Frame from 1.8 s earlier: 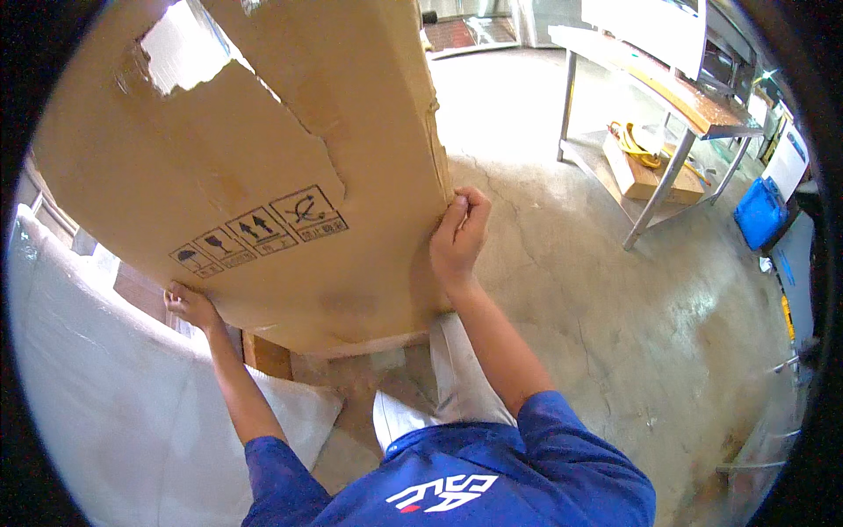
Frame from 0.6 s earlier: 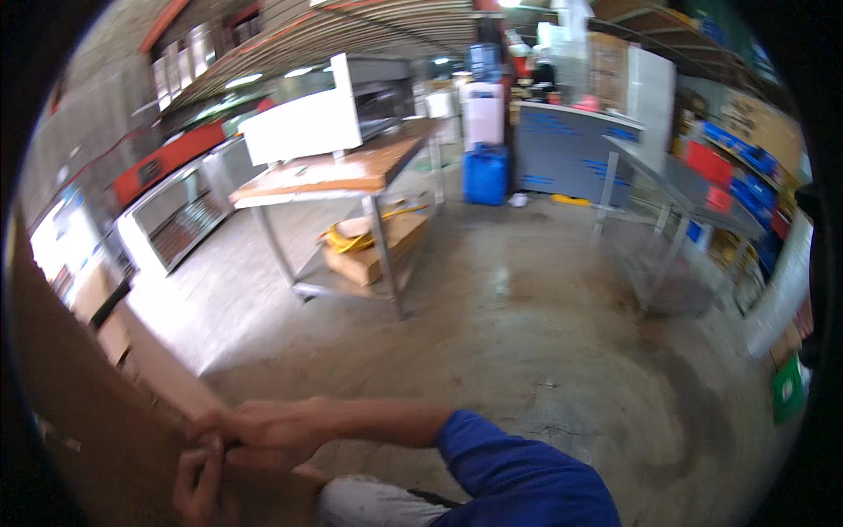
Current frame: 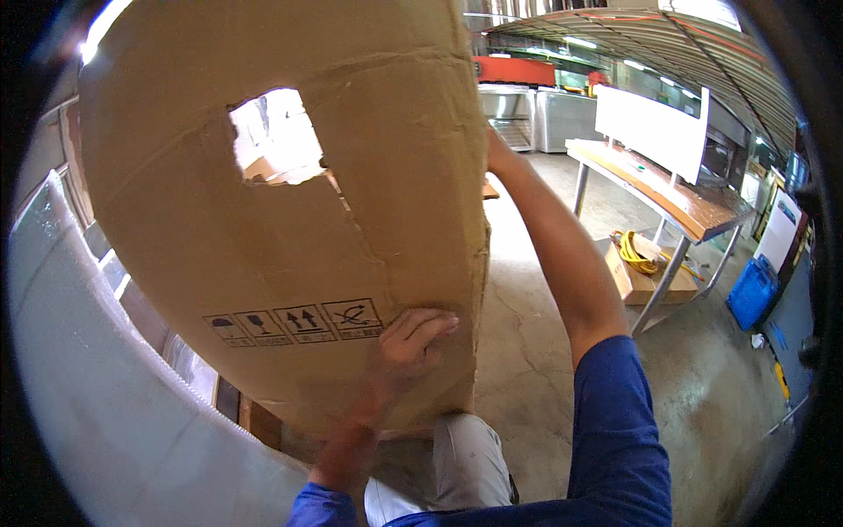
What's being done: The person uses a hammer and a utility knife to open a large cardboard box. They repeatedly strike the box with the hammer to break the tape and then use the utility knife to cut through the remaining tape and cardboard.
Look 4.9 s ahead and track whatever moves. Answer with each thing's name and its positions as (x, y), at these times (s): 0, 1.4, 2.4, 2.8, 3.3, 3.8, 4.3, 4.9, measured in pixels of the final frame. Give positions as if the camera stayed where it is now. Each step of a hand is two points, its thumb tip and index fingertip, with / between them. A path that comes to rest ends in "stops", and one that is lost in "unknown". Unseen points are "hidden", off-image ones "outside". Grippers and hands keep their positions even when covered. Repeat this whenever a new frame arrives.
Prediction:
cardboard sheet with printed symbols: (290, 237) (325, 255) (331, 262) (326, 260) (327, 267) (331, 274) (328, 274) (337, 247)
yellow-handled hammer: hidden (582, 351) (481, 410) (473, 393) (486, 376) (484, 370) (490, 377) (469, 389)
right hand: (441, 126)/(445, 117) (535, 371)/(543, 354) (470, 416)/(485, 401) (462, 404)/(478, 393) (474, 387)/(486, 381) (476, 384)/(489, 379) (477, 384)/(490, 378) (463, 392)/(477, 384)

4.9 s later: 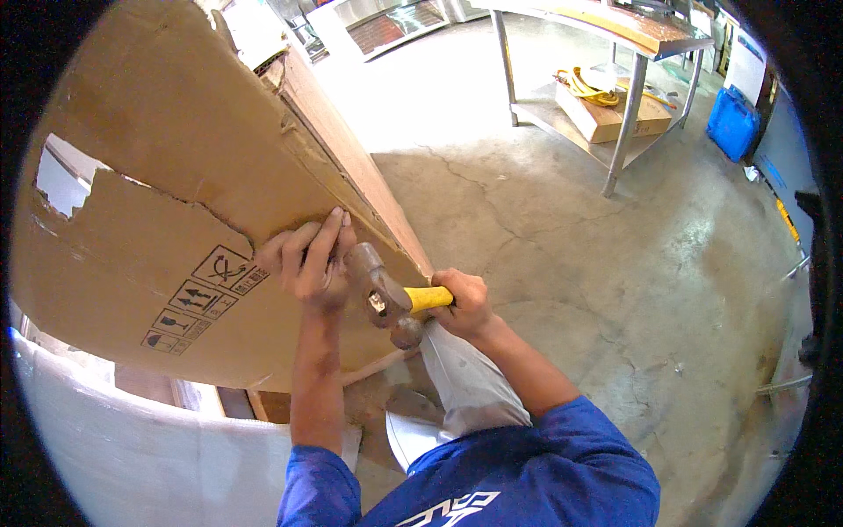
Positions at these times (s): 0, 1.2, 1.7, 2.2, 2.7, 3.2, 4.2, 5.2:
cardboard sheet with printed symbols: (184, 211) (186, 226) (191, 231) (207, 239) (207, 240) (210, 248) (208, 244) (205, 241)
yellow-handled hammer: (411, 299) (415, 271) (417, 260) (444, 270) (433, 250) (448, 271) (463, 318) (479, 295)
small metal nail: (348, 216) (346, 216) (333, 219) (335, 217) (335, 219) (334, 220) (328, 215) (328, 215)
left hand: (342, 221)/(338, 213) (345, 227)/(339, 212) (343, 222)/(326, 211) (344, 219)/(323, 206) (343, 221)/(323, 205) (346, 216)/(327, 202) stops
right hand: (420, 300)/(433, 284) (426, 291)/(440, 279) (431, 285)/(445, 270) (437, 284)/(450, 269) (436, 281)/(450, 268) (441, 286)/(454, 276) (439, 296)/(452, 281) (445, 276)/(458, 269)

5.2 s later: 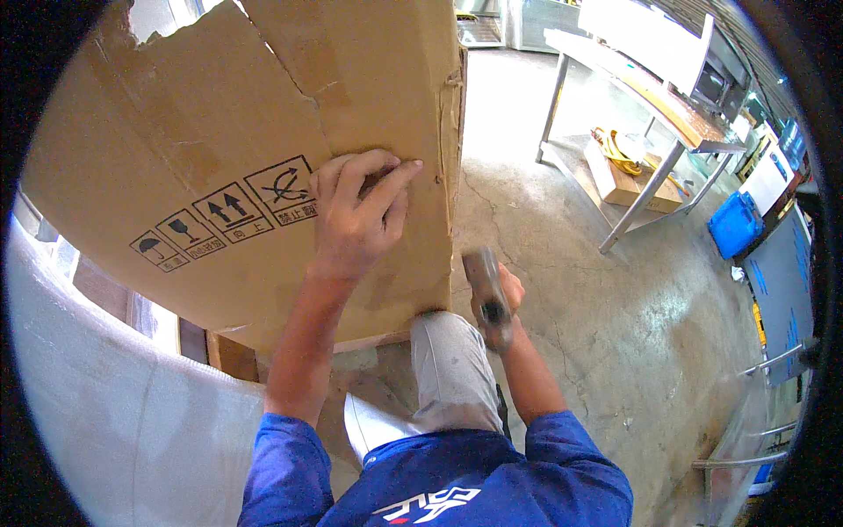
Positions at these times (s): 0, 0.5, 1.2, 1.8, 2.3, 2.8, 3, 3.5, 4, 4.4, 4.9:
cardboard sheet with printed symbols: (261, 155) (259, 157) (260, 158) (265, 159) (265, 159) (251, 163) (253, 165) (249, 168) (265, 205) (257, 199) (278, 156)
yellow-handled hammer: (493, 300) (475, 299) (460, 250) (483, 282) (467, 288) (486, 271) (510, 276) (512, 298) (529, 335) (551, 396) (557, 425)
left hand: (393, 187)/(413, 170) (391, 190)/(411, 170) (396, 192)/(414, 168) (393, 189)/(417, 165) (374, 209)/(392, 180) (135, 268)/(122, 280) (126, 275)/(121, 276) (122, 275)/(121, 267) (137, 278)/(147, 269) (153, 289)/(161, 274) (160, 294)/(170, 281)
right hand: (467, 275)/(479, 272) (461, 278)/(476, 277) (453, 265)/(464, 264) (457, 274)/(470, 271) (453, 294)/(469, 287) (466, 288)/(475, 285) (496, 295)/(501, 298) (506, 327)/(515, 334) (525, 346)/(534, 364) (546, 403)/(551, 421) (551, 435)/(551, 452)

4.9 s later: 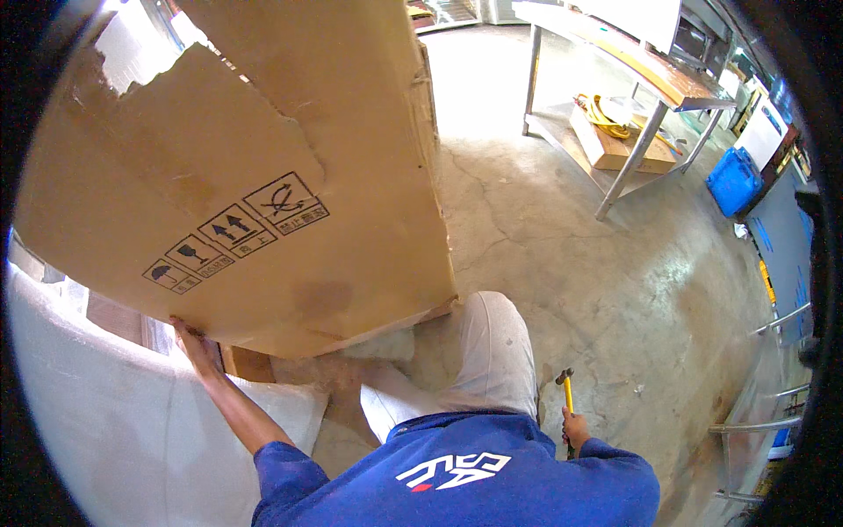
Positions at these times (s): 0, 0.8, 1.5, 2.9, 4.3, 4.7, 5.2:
cardboard sheet with printed symbols: (257, 171) (316, 128) (313, 148) hidden hidden hidden hidden
yellow-handled hammer: (568, 395) (566, 362) (564, 377) (730, 323) (731, 188) (719, 191) (706, 195)
small metal nail: hidden hidden hidden hidden (562, 25) outside (634, 9)
left hand: (170, 313)/(179, 299) (234, 323)/(221, 319) (238, 321)/(211, 311) (612, 71)/(599, 82) (560, 19)/(559, 23) outside (636, 7)/(633, 11)
right hand: (563, 406)/(563, 424) (560, 371)/(560, 390) (559, 388)/(557, 406) (728, 334)/(724, 351) (734, 193)/(741, 206) (729, 183)/(737, 195) (712, 167)/(723, 179)

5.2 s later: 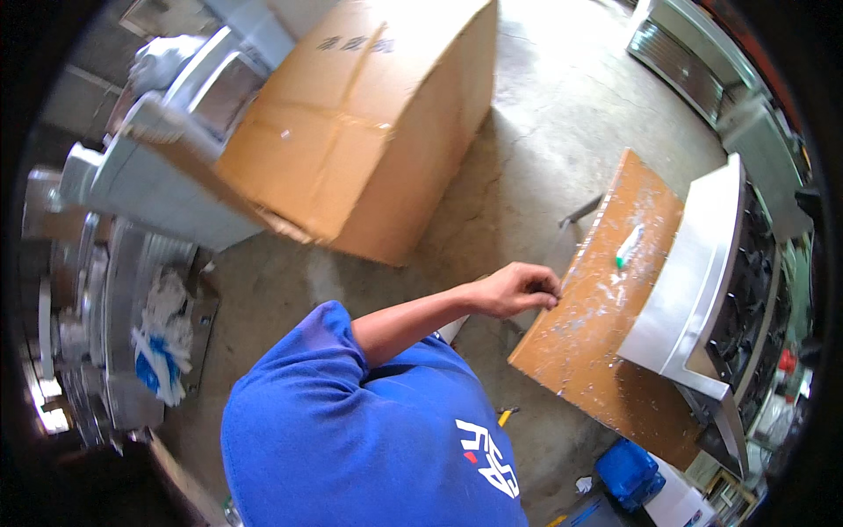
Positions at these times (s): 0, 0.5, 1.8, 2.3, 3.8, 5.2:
cardboard sheet with printed symbols: (204, 169) (204, 169) (235, 192) (240, 200) (295, 213) (312, 181)
yellow-handled hammer: (504, 418) (472, 411) (318, 285) (316, 285) (301, 235) (311, 257)
small metal nail: (555, 302) hidden (277, 210) hidden hidden (269, 196)
left hand: (554, 304)/(556, 301) (337, 346)/(338, 341) (277, 218)/(275, 214) (276, 217)/(271, 214) (273, 203)/(272, 200) (274, 194)/(266, 195)
right hand: (542, 428)/(530, 441) (478, 424)/(469, 438) (309, 292)/(304, 301) (307, 287)/(304, 290) (290, 245)/(295, 252) (300, 263)/(300, 266)

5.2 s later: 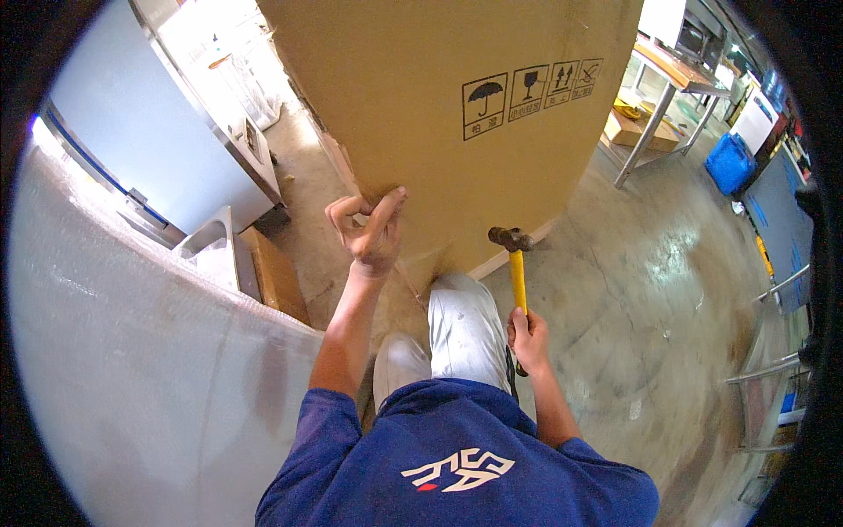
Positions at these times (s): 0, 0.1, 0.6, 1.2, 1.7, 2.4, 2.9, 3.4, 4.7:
cardboard sheet with printed symbols: (461, 105) (464, 105) (463, 109) (455, 118) (453, 119) (446, 122) (452, 123) (452, 121) (449, 117)
yellow-handled hammer: (518, 279) (520, 277) (478, 277) (446, 255) (455, 268) (441, 254) (452, 278) (443, 273) (452, 264)
left hand: (396, 207)/(398, 197) (396, 208)/(399, 197) (401, 205)/(404, 193) (402, 204)/(403, 192) (406, 203)/(403, 192) (403, 198)/(392, 189) (372, 195)/(348, 159) stops
right hand: (516, 309)/(510, 325) (517, 309)/(511, 324) (471, 297)/(468, 292) (441, 288)/(446, 280) (439, 286)/(441, 286) (431, 285)/(436, 280) (423, 282)/(434, 279) (421, 292)/(429, 288) (433, 296)/(415, 285)

